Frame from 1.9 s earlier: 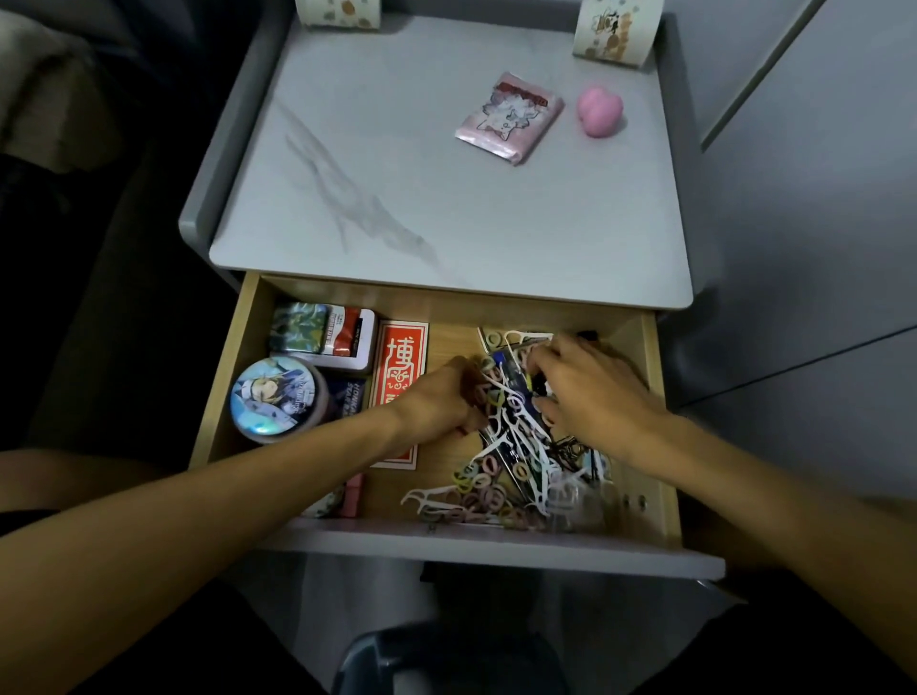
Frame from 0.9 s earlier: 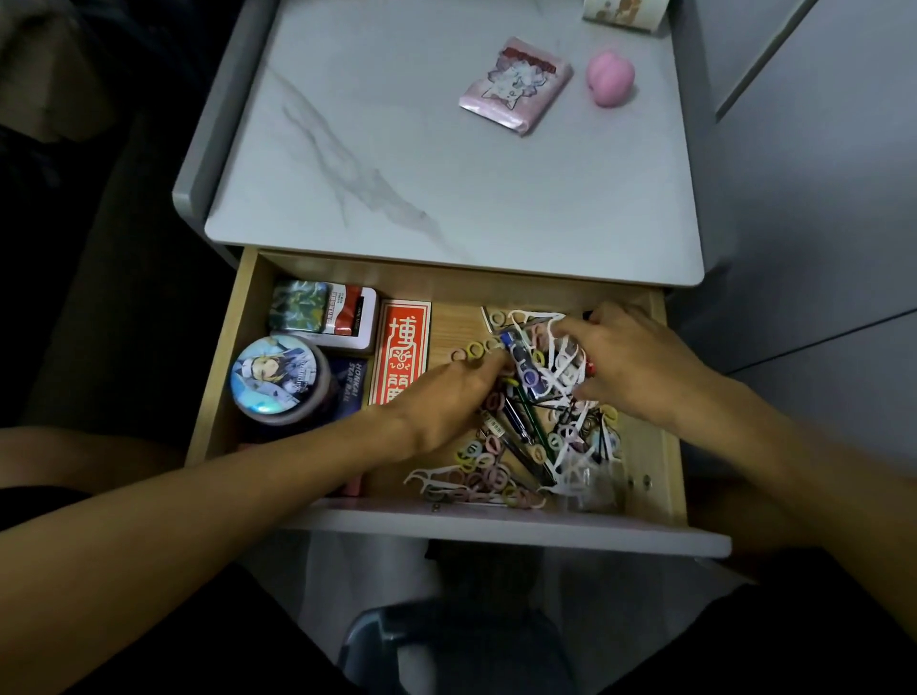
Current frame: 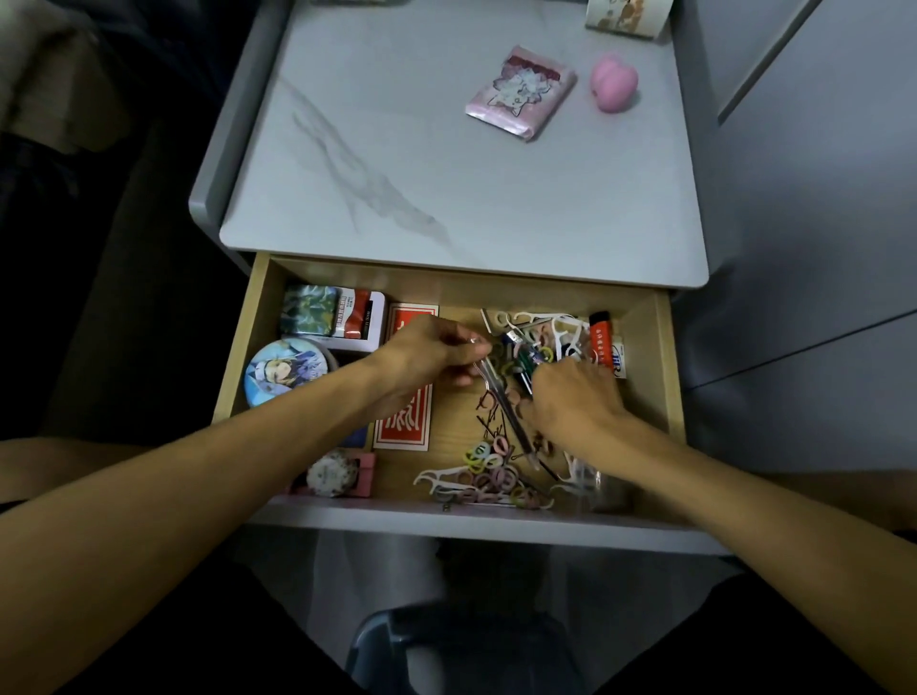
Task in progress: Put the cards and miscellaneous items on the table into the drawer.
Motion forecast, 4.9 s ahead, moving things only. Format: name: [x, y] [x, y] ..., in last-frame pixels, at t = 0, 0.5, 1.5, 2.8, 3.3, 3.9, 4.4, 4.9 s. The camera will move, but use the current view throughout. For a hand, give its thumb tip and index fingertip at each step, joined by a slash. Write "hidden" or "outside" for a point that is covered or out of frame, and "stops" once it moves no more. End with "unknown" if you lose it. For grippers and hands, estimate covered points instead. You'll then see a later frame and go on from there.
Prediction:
green pencil: [527, 384] [544, 399] [499, 375] [388, 373] [382, 371] [346, 383] stops
black and clear pen: [504, 404] [512, 385] [401, 353] [268, 322] [276, 317] [309, 314] [342, 308] [395, 369]
small blue-handled screwdriver: hidden [516, 367] [435, 348] [291, 315] [293, 309] [292, 287] [291, 281] [290, 275]
left hand: [485, 351]/[490, 351] [480, 338]/[481, 344] [458, 272]/[450, 299] [327, 240]/[320, 254] [306, 224]/[317, 228] [297, 220]/[305, 230] [330, 190]/[343, 223] [280, 227]/[275, 190]
right hand: [522, 400]/[547, 409] [526, 377]/[531, 372] [447, 321]/[456, 361] [389, 393]/[399, 400] [381, 375]/[394, 384] [368, 292]/[362, 312] [343, 337]/[349, 342] [398, 372]/[397, 374]

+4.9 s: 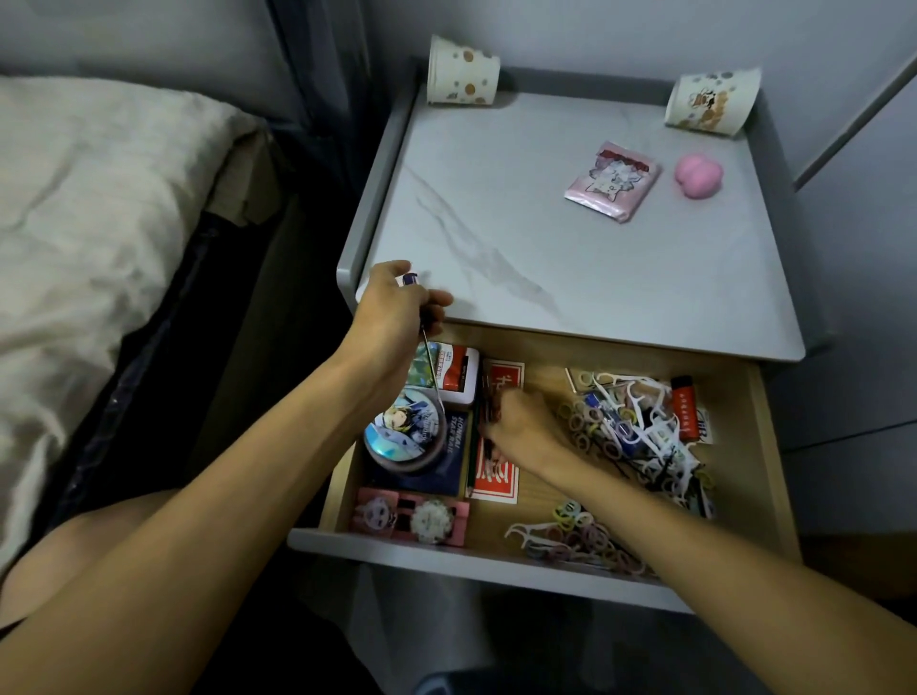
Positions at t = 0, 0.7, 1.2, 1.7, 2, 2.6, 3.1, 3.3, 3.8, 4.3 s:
small blue-handled screwdriver: [426, 337] [443, 329] [490, 392] [498, 393] [495, 390] [496, 386] [504, 390] stops
left hand: [418, 295]/[411, 263] [451, 299]/[447, 290] [498, 344]/[479, 335] [426, 350]/[404, 343] [431, 347]/[409, 340] [439, 348]/[413, 341] [512, 368]/[505, 342] [561, 517]/[590, 438] [572, 548]/[625, 460] [595, 517]/[609, 445]
right hand: [489, 425]/[488, 427] [480, 395]/[490, 416] [482, 376]/[477, 374] [491, 389]/[497, 393] [486, 386]/[494, 374] [501, 379]/[499, 371] [593, 414]/[586, 404] [650, 489]/[647, 396] [658, 549]/[622, 423] [654, 499]/[640, 399]

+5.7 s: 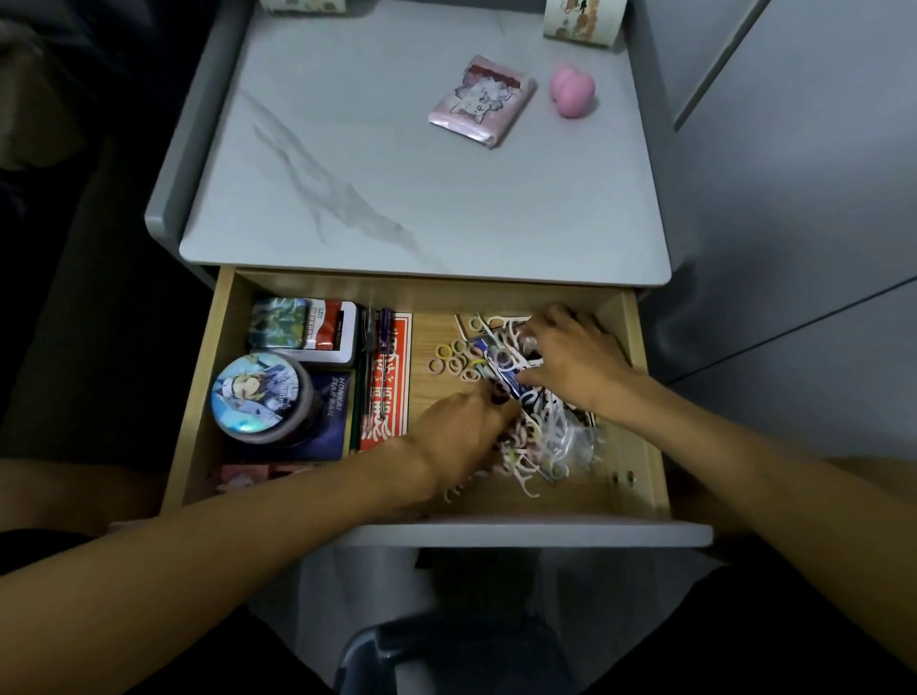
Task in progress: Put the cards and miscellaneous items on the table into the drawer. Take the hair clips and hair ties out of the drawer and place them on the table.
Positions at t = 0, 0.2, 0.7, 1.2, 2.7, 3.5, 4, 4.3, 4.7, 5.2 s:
red lighter: hidden hidden hidden [584, 326] [426, 148] [509, 176] stops
small clear zip bag: hidden hidden hidden [531, 314] [397, 153] [368, 163] stops
small bunch of hair ties and floss picks: hidden hidden [494, 414] [469, 308] [278, 116] [316, 95] [289, 117] stops
left hand: [496, 444]/[522, 402] [490, 425]/[522, 414] [483, 415]/[507, 403] [451, 329]/[466, 315] [400, 141]/[373, 116] [328, 101]/[317, 111] [288, 180]/[272, 171] [299, 154]/[274, 138] [292, 138]/[288, 137] [445, 307]/[458, 276]
right hand: [514, 378]/[525, 330] [532, 383]/[528, 354] [540, 365]/[524, 349] [544, 288]/[536, 275] [403, 123]/[400, 132] [436, 118]/[426, 125] [379, 181]/[390, 187] [423, 170]/[425, 176] [451, 159]/[456, 162] [516, 421]/[522, 340]

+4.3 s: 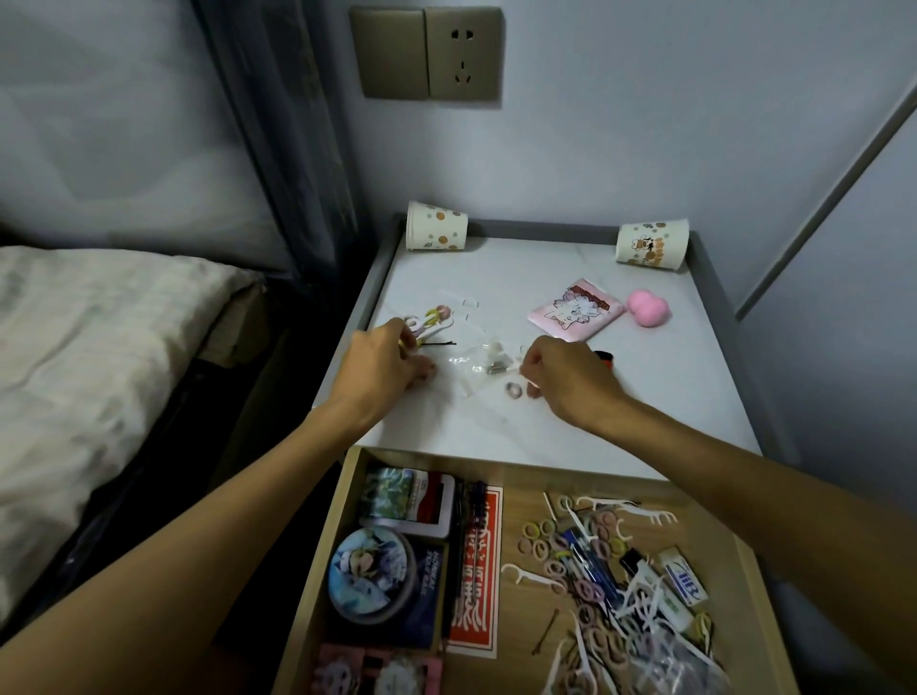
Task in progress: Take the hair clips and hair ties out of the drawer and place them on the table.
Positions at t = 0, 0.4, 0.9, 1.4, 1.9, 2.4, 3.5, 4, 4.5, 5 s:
blue plastic case: [589, 563] [589, 563] [589, 563] [589, 563] [604, 585] [596, 583] [616, 598] [556, 348] [526, 311] [503, 298]
white lighter with black top: [659, 588] [659, 588] hidden hidden hidden hidden [654, 535] [664, 371] [643, 345] [631, 351]
bunch of pastel hair ties and clips: hidden hidden hidden [593, 567] [595, 568] [591, 573] [602, 581] [553, 392] [540, 356] [528, 355]
left hand: [429, 360]/[411, 347] [429, 352]/[425, 350] [554, 506]/[564, 476] [561, 576]/[612, 527] [567, 568]/[597, 548] [586, 597]/[597, 541] [605, 590]/[619, 570] [557, 399]/[549, 399] [556, 354]/[541, 355] [507, 320]/[500, 328]
right hand: [525, 372]/[527, 377] [552, 369]/[555, 368] [621, 630]/[617, 530] [634, 633]/[630, 545] [649, 629]/[634, 551] [666, 589]/[646, 548] [656, 574]/[653, 547] [666, 402]/[651, 369] [641, 367]/[657, 338] [628, 363]/[642, 351]

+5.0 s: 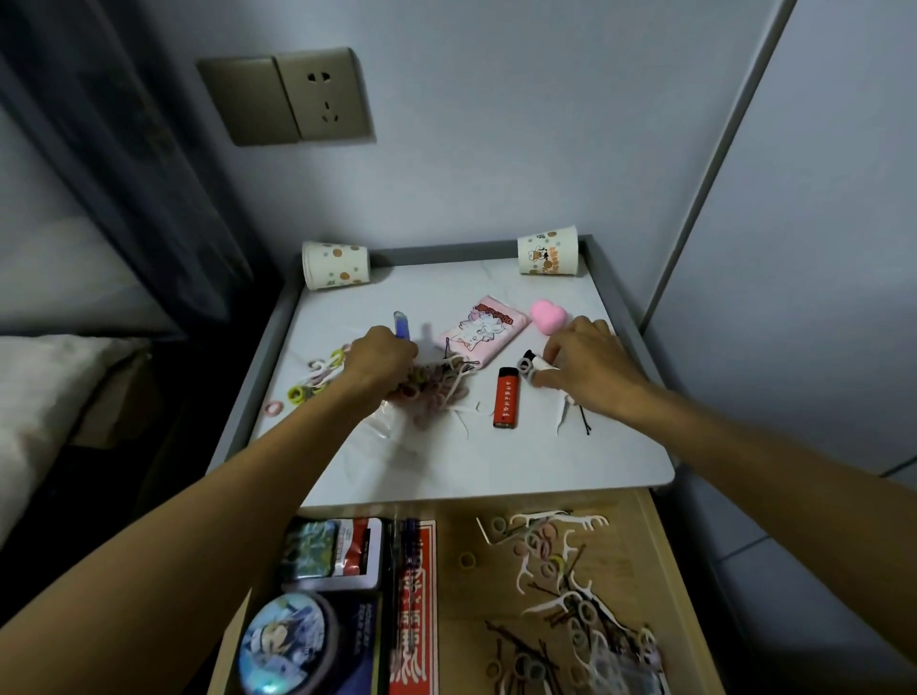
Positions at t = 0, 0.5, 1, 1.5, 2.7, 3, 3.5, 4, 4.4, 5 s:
crumpled clear plastic bag: [622, 671] hidden hidden hidden [555, 600] [547, 583] [548, 611] [554, 589] [564, 558] [529, 409]
white lighter with black top: [534, 361] [527, 333] [557, 328] [554, 342] [562, 344] stops
tangle of hair ties, pins and floss picks: [563, 588] [563, 588] [563, 588] [563, 588] [535, 557] [534, 557] [534, 583] [543, 580] [533, 565] [438, 450]
left hand: [406, 350]/[404, 358] [411, 335]/[404, 348] [400, 324]/[388, 332] [417, 325]/[390, 312] [497, 627]/[525, 568] [505, 579]/[495, 510] [528, 670]/[514, 547] [524, 599]/[538, 557] [509, 589]/[520, 584] [432, 486]/[439, 491]
right hand: [528, 375]/[543, 360] [528, 352]/[517, 322] [569, 333]/[545, 311] [563, 349]/[554, 328] [602, 626]/[544, 571] [542, 629]/[535, 503] [555, 676]/[550, 552] [569, 626]/[570, 581] [571, 581]/[574, 567] [500, 449]/[513, 429]

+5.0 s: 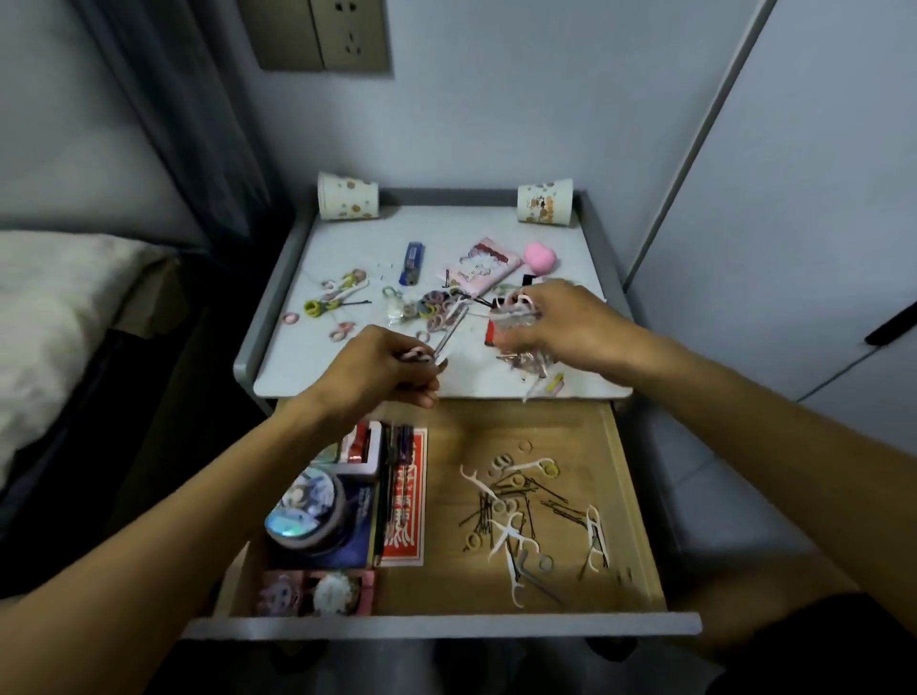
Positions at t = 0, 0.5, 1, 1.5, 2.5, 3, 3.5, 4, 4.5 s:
crumpled clear plastic bag: [516, 318] [398, 272] [374, 260] [387, 242] [463, 212] [482, 209] [459, 232] stops
tangle of hair ties, pins and floss picks: [437, 348] [356, 294] [345, 281] [355, 281] [357, 258] [348, 272] stops
left hand: [432, 372]/[437, 377] [317, 318]/[317, 307] [304, 306]/[311, 306] [305, 291]/[308, 289] [385, 272]/[390, 268] [421, 267]/[422, 260] [413, 263]/[412, 254] [468, 375]/[473, 354] [494, 549]/[519, 455]
right hand: [491, 341]/[501, 329] [376, 276]/[383, 274] [362, 250]/[367, 246] [374, 231]/[378, 236] [457, 192]/[458, 209] [482, 197]/[476, 204] [454, 212]/[468, 208] [504, 440]/[501, 427] [589, 534]/[548, 497]

